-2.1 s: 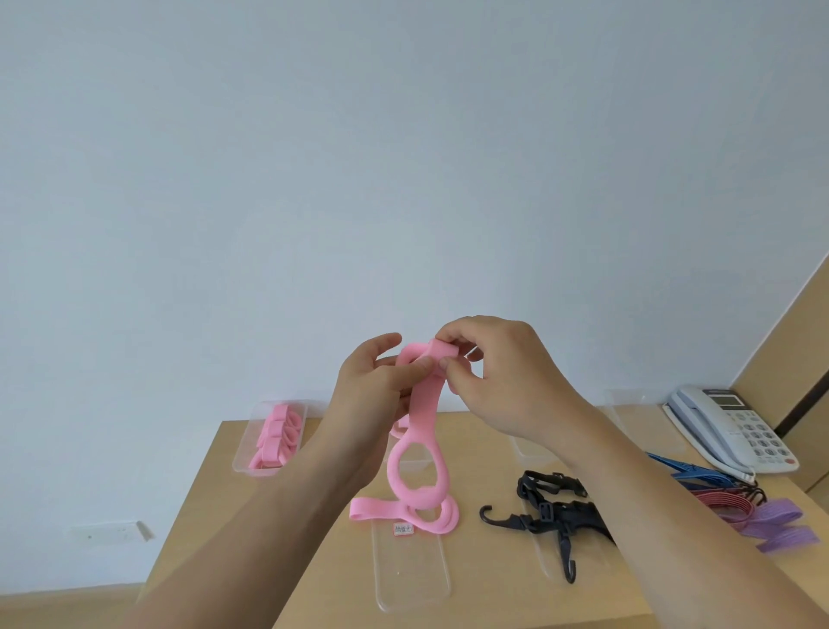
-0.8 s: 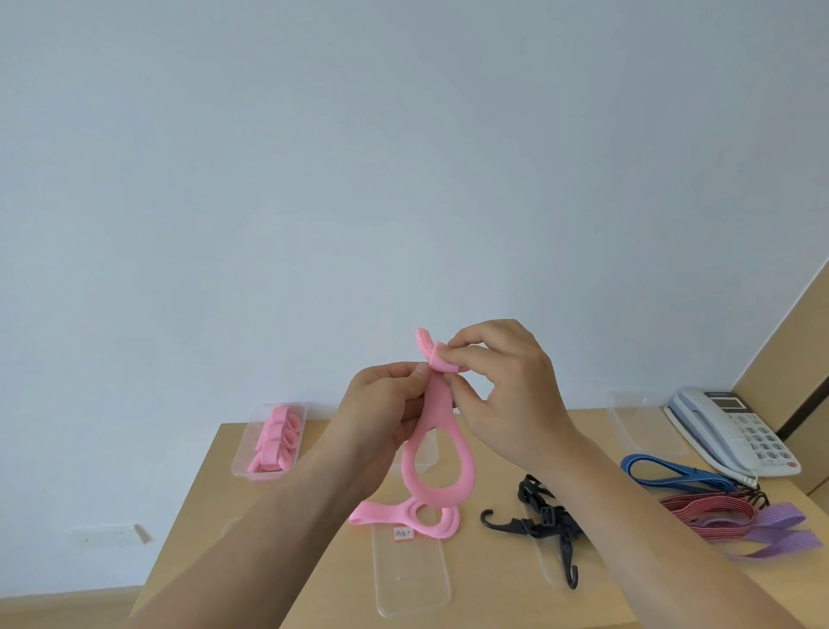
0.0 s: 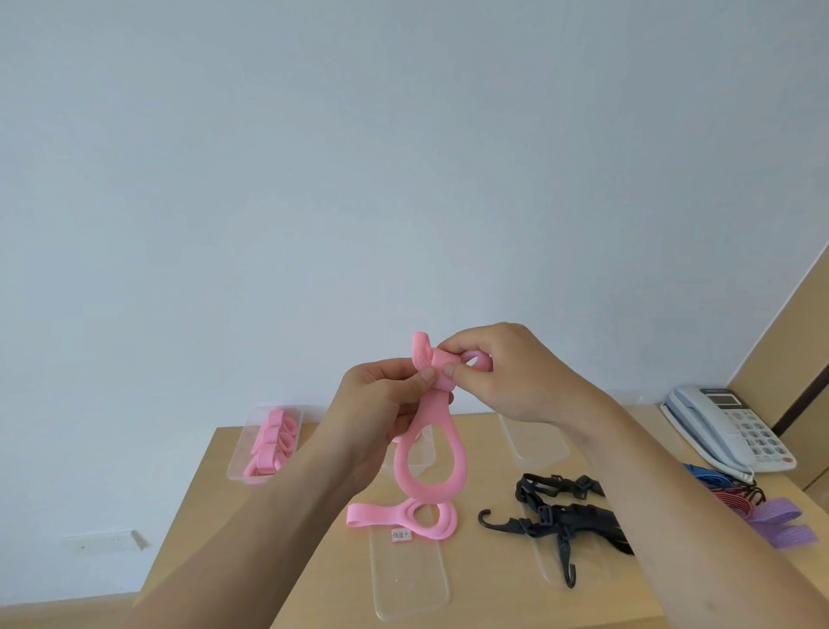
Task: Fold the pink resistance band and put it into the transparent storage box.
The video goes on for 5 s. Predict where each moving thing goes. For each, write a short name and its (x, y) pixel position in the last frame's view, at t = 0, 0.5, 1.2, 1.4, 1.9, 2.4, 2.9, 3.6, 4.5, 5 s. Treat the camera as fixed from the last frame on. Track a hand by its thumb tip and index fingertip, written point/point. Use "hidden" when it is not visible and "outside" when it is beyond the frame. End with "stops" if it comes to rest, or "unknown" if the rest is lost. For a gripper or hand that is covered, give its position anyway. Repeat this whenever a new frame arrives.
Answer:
pink resistance band: (434, 406) (436, 390) (435, 379) (428, 379) (425, 401) (402, 431) (341, 475) (373, 453) (397, 440) (402, 439)
left hand: (426, 375)/(445, 379) (438, 360)/(444, 389) (420, 337)/(461, 368) (423, 342)/(451, 356) (428, 382)/(441, 381) (408, 409)/(416, 417) (347, 440)/(353, 454) (356, 431)/(358, 439) (376, 440)/(379, 436) (375, 445)/(373, 442)
right hand: (441, 357)/(435, 373) (452, 352)/(442, 353) (446, 354)/(435, 346) (439, 360)/(428, 352) (435, 371)/(419, 368) (432, 412)/(407, 417) (354, 485)/(357, 479) (390, 468)/(380, 445) (413, 452)/(405, 441) (413, 441)/(413, 430)

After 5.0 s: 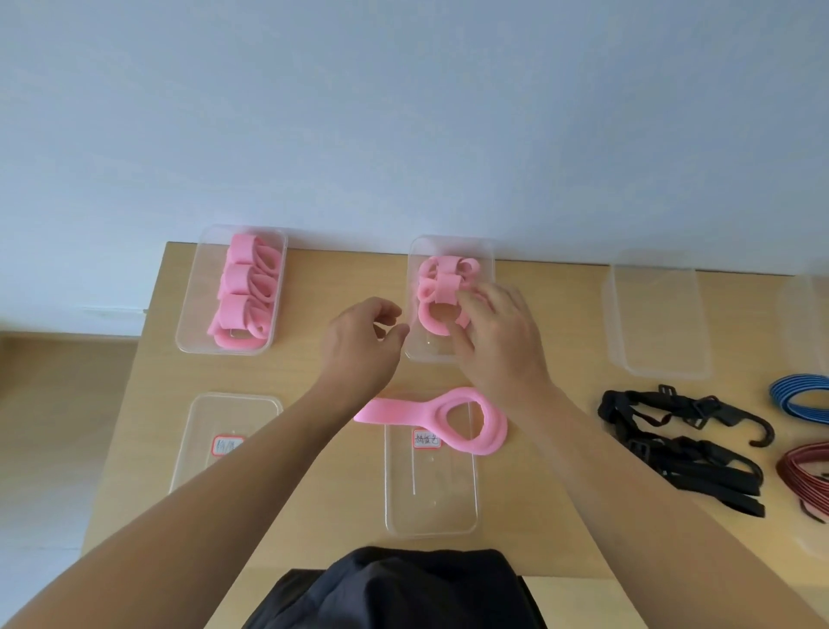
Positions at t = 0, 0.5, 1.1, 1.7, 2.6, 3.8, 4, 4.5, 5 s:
pink resistance band: (431, 416) (440, 415) (433, 427) (517, 616) hidden outside outside outside hidden
left hand: (399, 321)/(397, 311) (393, 417)/(398, 399) (387, 430)/(400, 393) (515, 538)/(534, 520) unknown
right hand: (462, 321)/(465, 300) (485, 419)/(502, 419) (482, 427)/(470, 393) outside/(751, 611) unknown

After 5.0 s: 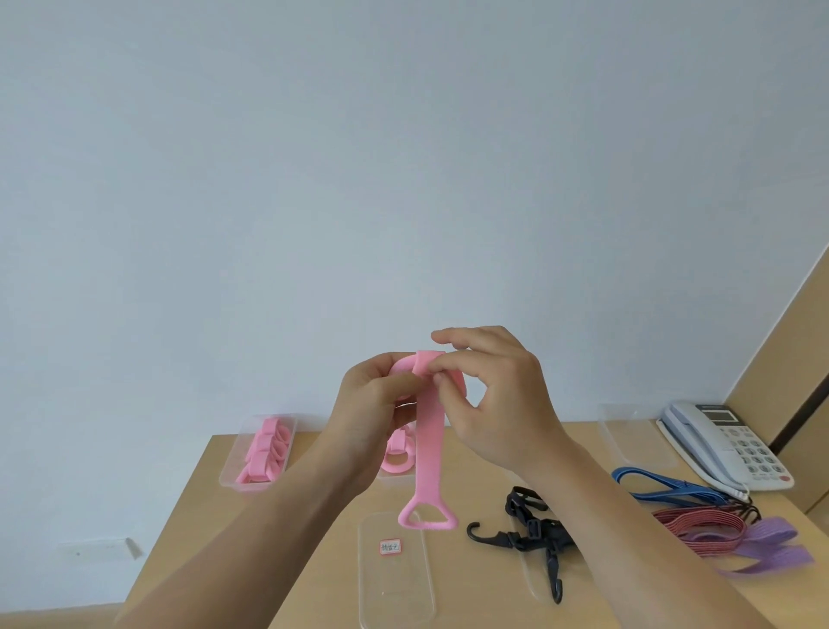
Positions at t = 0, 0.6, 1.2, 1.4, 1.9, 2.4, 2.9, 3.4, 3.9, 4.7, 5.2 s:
pink resistance band: (429, 425) (425, 429) (426, 412) (425, 413) (429, 404) (424, 407) (432, 403) (430, 407) (428, 408) (422, 415) (422, 407)
left hand: (422, 387)/(434, 373) (436, 378)/(436, 373) (437, 366)/(441, 391) (438, 363)/(439, 398) (435, 363)/(452, 379) (431, 356)/(448, 370) (428, 364)/(448, 370) (428, 367)/(449, 376) (435, 370)/(440, 393) (411, 359)/(444, 370) (430, 371)/(441, 367)
right hand: (445, 370)/(425, 367) (447, 371)/(436, 368) (455, 356)/(445, 356) (459, 356)/(452, 353) (462, 356)/(450, 350) (457, 356)/(445, 349) (464, 352)/(465, 330) (456, 349)/(451, 325) (452, 362)/(446, 357) (451, 373)/(429, 365) (451, 355)/(438, 344)

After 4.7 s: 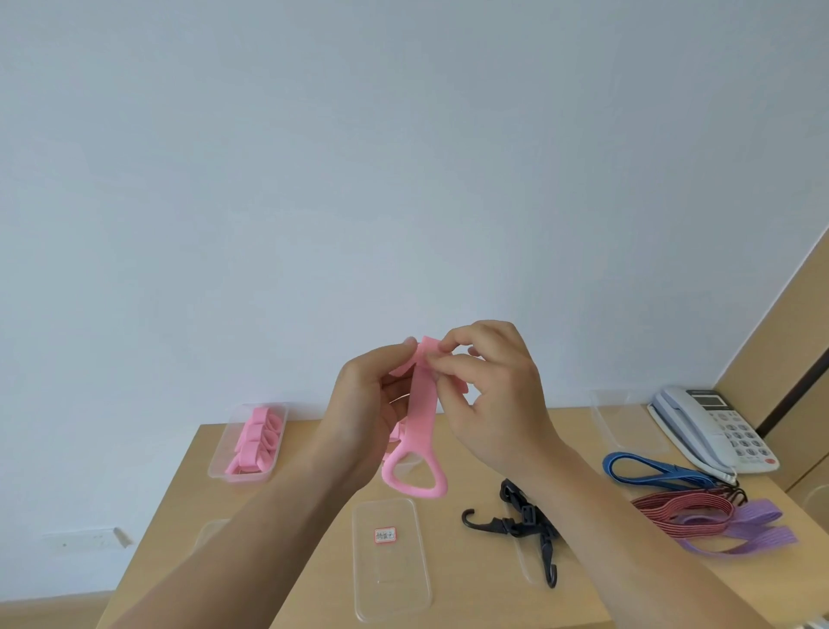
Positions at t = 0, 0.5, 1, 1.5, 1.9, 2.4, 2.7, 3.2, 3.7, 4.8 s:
pink resistance band: (421, 409) (422, 401) (421, 397) (430, 402) (432, 397) (426, 389) (431, 388) (435, 376) (439, 368) (411, 412)
left hand: (410, 349)/(445, 362) (430, 363)/(441, 358) (434, 368)/(439, 357) (432, 369)/(444, 385) (425, 365)/(445, 371) (419, 361)/(435, 363) (423, 367)/(442, 358) (432, 348)/(424, 383) (414, 365)/(442, 358) (402, 417)/(414, 399)
right hand: (451, 364)/(428, 356) (453, 346)/(438, 334) (448, 354)/(428, 354) (454, 353)/(436, 351) (454, 351)/(440, 342) (443, 348)/(431, 346) (448, 348)/(430, 344) (462, 341)/(444, 327) (455, 343)/(439, 330) (432, 392)/(410, 380)

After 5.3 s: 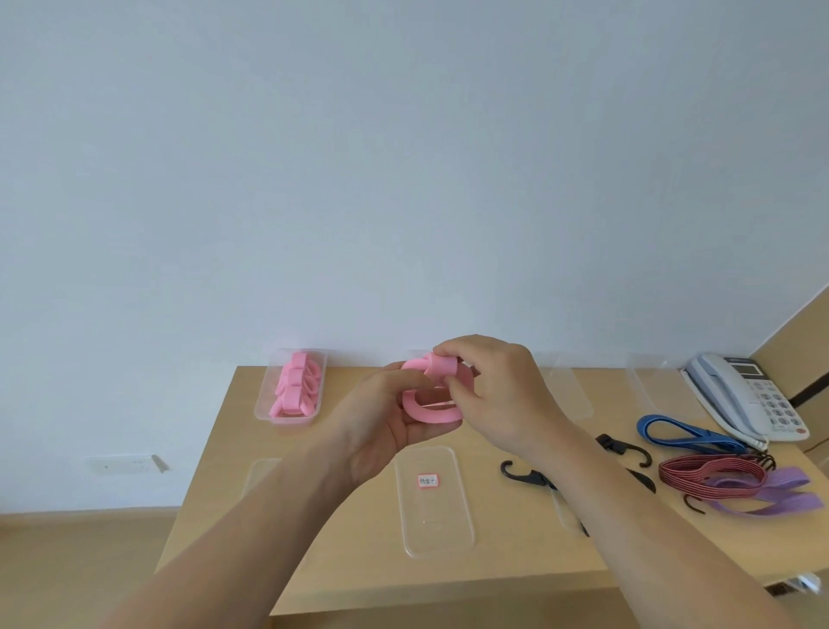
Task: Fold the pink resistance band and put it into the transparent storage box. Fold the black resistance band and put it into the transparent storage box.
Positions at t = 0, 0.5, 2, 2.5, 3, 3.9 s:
pink resistance band: (437, 385) (377, 409) (422, 403) (431, 400) stops
black strap with hooks: (544, 481) (544, 481) (544, 481) (544, 481) (544, 481) (579, 473)
left hand: (435, 392)/(456, 375) (382, 428)/(403, 404) (405, 400)/(405, 394) (421, 414)/(419, 400) (512, 495)/(514, 477) (538, 489)/(538, 474)
right hand: (456, 374)/(433, 369) (394, 416)/(391, 414) (434, 408)/(434, 405) (460, 434)/(455, 413) (597, 530)/(594, 517) (629, 481)/(621, 468)

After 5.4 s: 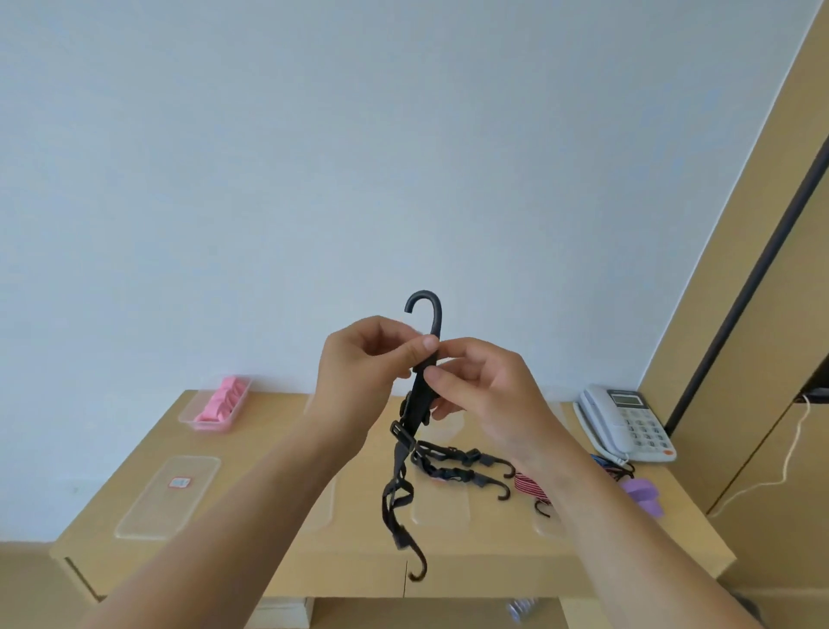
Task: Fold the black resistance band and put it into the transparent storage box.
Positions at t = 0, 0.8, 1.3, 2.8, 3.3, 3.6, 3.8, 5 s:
black strap with hooks: (411, 421) (469, 429) (469, 437) (460, 454) (459, 447) (462, 446) (457, 442) (471, 425)
left hand: (431, 341)/(419, 345) (497, 412)/(497, 394) (473, 410)/(488, 386) (464, 379)/(499, 399) (486, 397)/(494, 393) (489, 399)/(496, 396) (476, 387)/(493, 404) (447, 364)/(489, 397)
right hand: (431, 370)/(423, 360) (497, 336)/(493, 319) (518, 337)/(513, 321) (495, 363)/(475, 347) (502, 360)/(477, 342) (482, 362)/(480, 335) (480, 356)/(486, 326) (500, 386)/(496, 375)

